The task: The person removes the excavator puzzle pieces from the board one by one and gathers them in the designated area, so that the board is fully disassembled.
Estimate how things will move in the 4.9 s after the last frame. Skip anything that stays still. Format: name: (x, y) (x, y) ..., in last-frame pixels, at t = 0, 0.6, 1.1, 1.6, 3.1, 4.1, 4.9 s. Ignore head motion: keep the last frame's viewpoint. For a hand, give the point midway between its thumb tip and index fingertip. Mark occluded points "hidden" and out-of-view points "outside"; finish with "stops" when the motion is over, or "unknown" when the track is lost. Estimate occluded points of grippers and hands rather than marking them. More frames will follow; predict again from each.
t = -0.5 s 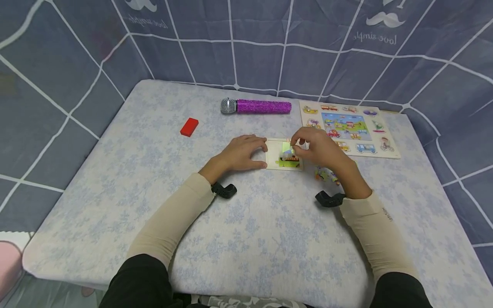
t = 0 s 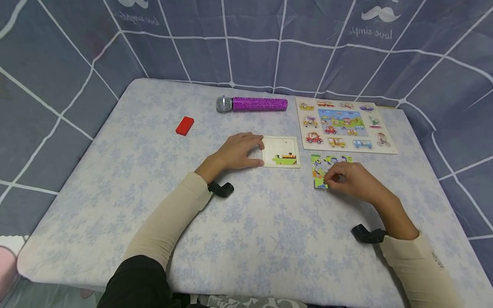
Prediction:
right hand: (323, 184) (322, 188) (321, 189) (321, 179) (276, 161) (279, 158) (281, 156)

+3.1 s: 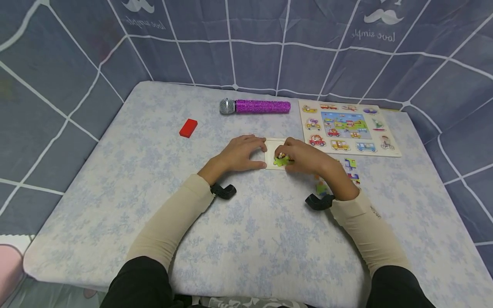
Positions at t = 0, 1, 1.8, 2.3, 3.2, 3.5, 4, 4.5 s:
green and dark edge puzzle piece: (281, 161) (281, 161) (281, 161) (288, 156) (340, 192) stops
right hand: (278, 163) (281, 160) (283, 157) (293, 156) (345, 193) (344, 194) (345, 194) (345, 189)

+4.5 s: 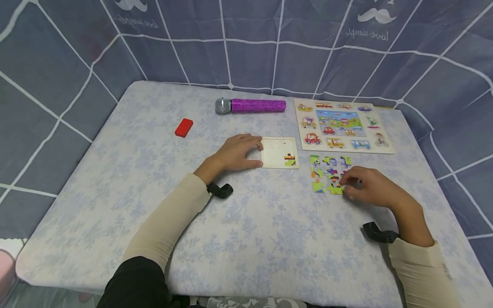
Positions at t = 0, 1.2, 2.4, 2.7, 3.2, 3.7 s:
green and orange corner puzzle piece: (290, 160) (290, 159) (289, 155) (302, 148) (349, 182) (352, 189)
right hand: (340, 187) (287, 160) (287, 156) (303, 148) (351, 184) (352, 194)

